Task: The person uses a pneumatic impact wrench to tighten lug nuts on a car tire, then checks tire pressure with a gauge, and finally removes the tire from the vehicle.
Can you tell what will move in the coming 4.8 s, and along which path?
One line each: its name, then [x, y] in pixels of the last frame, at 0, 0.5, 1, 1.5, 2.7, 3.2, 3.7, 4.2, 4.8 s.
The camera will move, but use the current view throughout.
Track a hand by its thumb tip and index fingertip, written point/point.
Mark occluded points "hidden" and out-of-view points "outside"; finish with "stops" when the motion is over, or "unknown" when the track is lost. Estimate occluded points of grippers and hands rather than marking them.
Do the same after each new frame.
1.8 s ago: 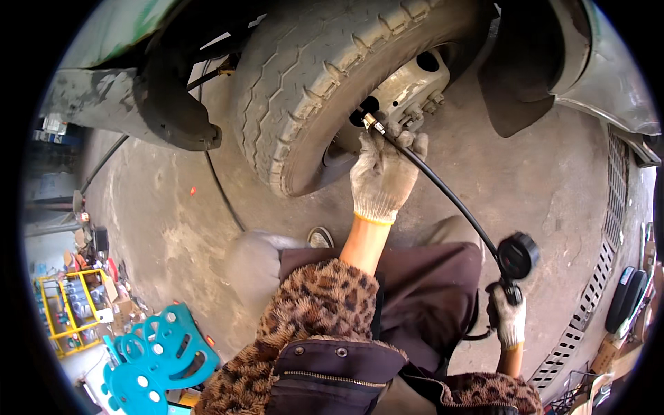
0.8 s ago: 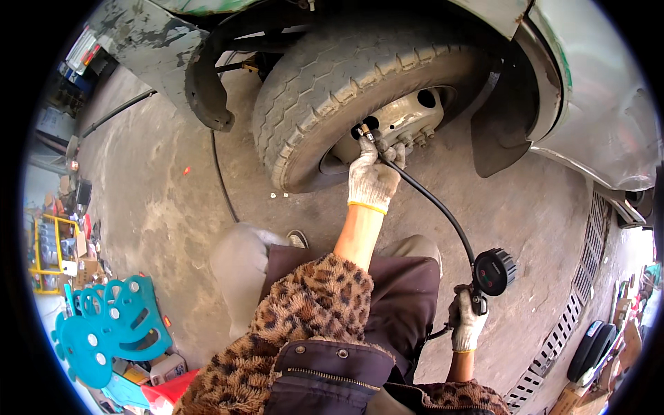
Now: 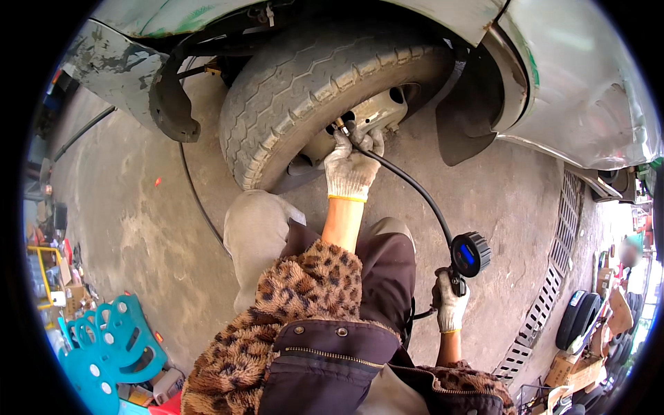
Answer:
digital tire inflator gauge: [468, 255] [483, 220] [479, 216] [481, 218] [469, 215] [471, 216] [469, 211] [471, 214] [465, 214]
long black air hose: [193, 192] [228, 172] [237, 165] [212, 167] [243, 177] [245, 180] [236, 180] [220, 179] [215, 184]
left hand: [337, 129]/[350, 126] [328, 122]/[349, 116] [324, 127]/[358, 127] [335, 128]/[357, 131] [456, 216]/[457, 214] [460, 224]/[458, 222] [437, 284]/[435, 282] [422, 263]/[425, 255] [351, 131]/[336, 149]
right hand: [443, 274]/[441, 277] [463, 245]/[445, 250] [462, 240]/[441, 244] [463, 243]/[442, 247] [452, 244]/[436, 246] [453, 246]/[437, 248] [455, 243]/[435, 244] [455, 244]/[438, 245] [437, 240]/[435, 249]

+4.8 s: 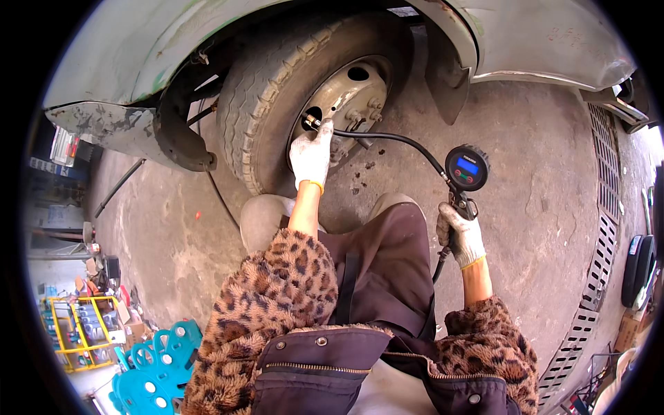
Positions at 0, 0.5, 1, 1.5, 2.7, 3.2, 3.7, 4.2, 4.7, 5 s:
digital tire inflator gauge: [467, 169] [471, 166] [448, 164] stops
long black air hose: [221, 199] [234, 194] [223, 199] [223, 202] [221, 202] [222, 201] [223, 203] [222, 205] [221, 204] [217, 212]
left hand: [327, 123]/[324, 144] [439, 252]/[437, 234] [443, 256]/[440, 252] [444, 257]/[440, 254] [445, 259]/[441, 252] [448, 258]/[443, 249] [447, 256]/[445, 245] [447, 258]/[445, 243] [430, 272]/[421, 259] [338, 128]/[324, 149]
right hand: [444, 204]/[447, 216] [438, 200]/[443, 212] [426, 206]/[432, 220] [426, 208]/[430, 219] [426, 206]/[417, 205] [427, 207]/[416, 208] [427, 209]/[431, 221] [426, 210]/[428, 218] [430, 207]/[434, 221] [429, 206]/[425, 215]

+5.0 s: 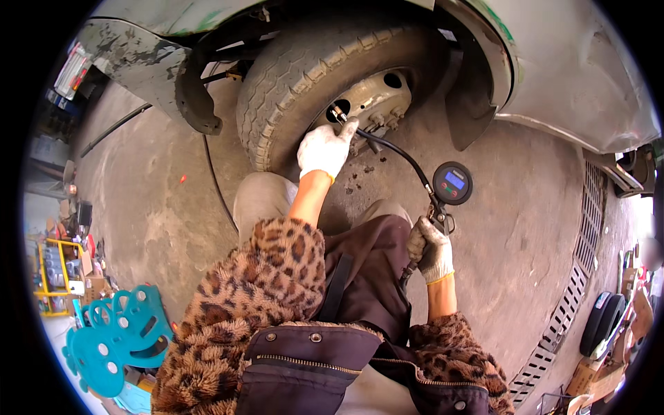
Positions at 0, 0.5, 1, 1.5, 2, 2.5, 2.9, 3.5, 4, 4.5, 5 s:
digital tire inflator gauge: [451, 185] [445, 188] [354, 254] [336, 276] [203, 262] [96, 219] [57, 220] [41, 188] [52, 141] [68, 120] [110, 26]
long black air hose: [213, 178] [214, 182] [207, 173] [225, 196] [234, 199] [194, 187] [135, 64] [91, 75] [104, 69] [126, 38] [184, 15]
left hand: [355, 126]/[334, 142] [367, 137]/[351, 148] [330, 274]/[333, 224] [296, 281]/[291, 254] [136, 268]/[159, 250] [58, 211]/[69, 211] [48, 210]/[54, 215] [41, 183]/[44, 189] [52, 138]/[54, 141] [68, 117]/[70, 118] [108, 24]/[109, 27]
right hand: [423, 219]/[416, 227] [419, 226]/[407, 221] [363, 286]/[361, 279] [366, 317]/[373, 302] [235, 330]/[259, 300] [112, 235]/[128, 224] [60, 198]/[71, 194] [42, 175]/[45, 172] [62, 117]/[65, 118] [87, 74]/[89, 73] [110, 63]/[110, 66]

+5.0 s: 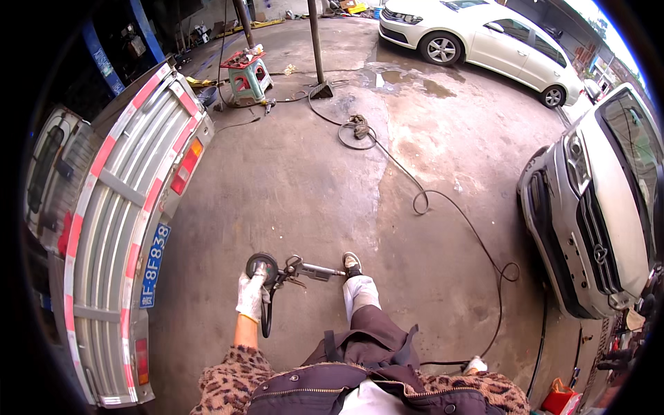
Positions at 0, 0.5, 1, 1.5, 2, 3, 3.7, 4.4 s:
digital tire inflator gauge: [265, 270] [241, 168] [226, 99] [240, 50] [233, 52] [238, 52] hidden hidden
long black air hose: [488, 254] [378, 40] [313, 61] [320, 40] [314, 52] [301, 78] [386, 154] [386, 154]
left hand: [256, 265]/[259, 271] [241, 158]/[241, 169] [225, 92]/[223, 100] [239, 45]/[237, 51] [232, 49]/[232, 52] [245, 80]/[245, 82] [288, 87]/[289, 90] [362, 154]/[358, 155]
right hand: [466, 351]/[465, 353] [281, 42]/[282, 36] [328, 87]/[328, 88] [319, 58]/[319, 61] [308, 73]/[308, 73] [250, 102]/[250, 108] [265, 124]/[265, 131] [273, 196]/[276, 198]

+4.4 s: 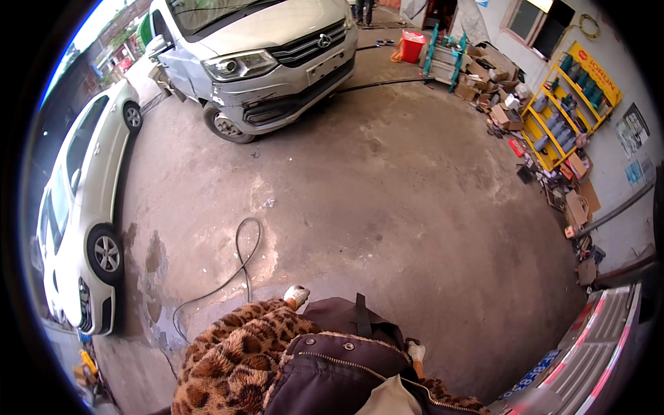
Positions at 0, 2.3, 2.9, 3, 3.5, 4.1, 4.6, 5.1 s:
truck wheel with tire: [228, 124] [228, 124] [228, 124] [228, 124] [228, 124] [228, 124] [228, 124] [312, 38]
left hand: [303, 290]/[303, 295] [417, 67]/[415, 71] [402, 64]/[400, 65] [392, 49]/[392, 53] [361, 36]/[362, 39] [346, 32]/[347, 35] [331, 31]/[332, 34] [328, 32]/[328, 33]
right hand: [404, 340]/[402, 337] [465, 71]/[463, 71] [423, 59]/[423, 61] [415, 43]/[414, 44] [388, 28]/[387, 29] [348, 24]/[347, 26] [322, 23]/[321, 24] [301, 55]/[302, 57]

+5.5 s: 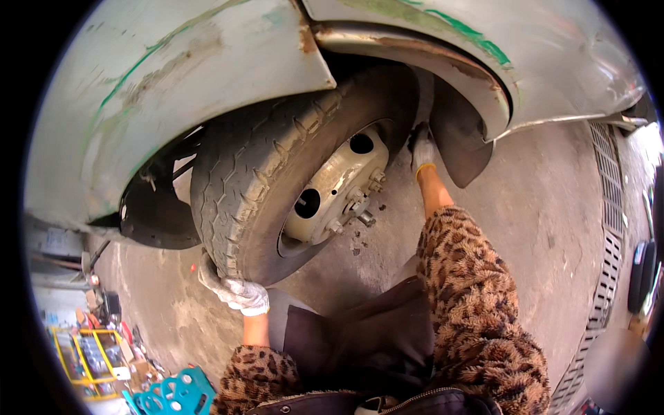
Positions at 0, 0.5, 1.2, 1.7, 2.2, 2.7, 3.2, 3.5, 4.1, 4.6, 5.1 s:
truck wheel with tire: [306, 176] [304, 179] [312, 161] [300, 160] [307, 165] [311, 170] [319, 178] [325, 174] [332, 166] [341, 170] [336, 170]
left hand: [225, 276]/[202, 258] [215, 271]/[188, 260] [229, 258]/[192, 252] [213, 260]/[181, 255] [214, 253]/[189, 249] [211, 245]/[191, 242] [212, 234]/[201, 227] [212, 218]/[204, 214] [219, 216]/[217, 203] [228, 215]/[218, 213] [217, 218]/[215, 208]
right hand: [421, 125]/[414, 130] [407, 115]/[410, 109] [435, 118]/[447, 100] [435, 110]/[437, 104] [436, 126]/[444, 110] [443, 138]/[449, 123] [447, 144]/[451, 141] [436, 112]/[434, 109] [436, 98]/[425, 96] [422, 70]/[414, 73] [417, 70]/[406, 70]

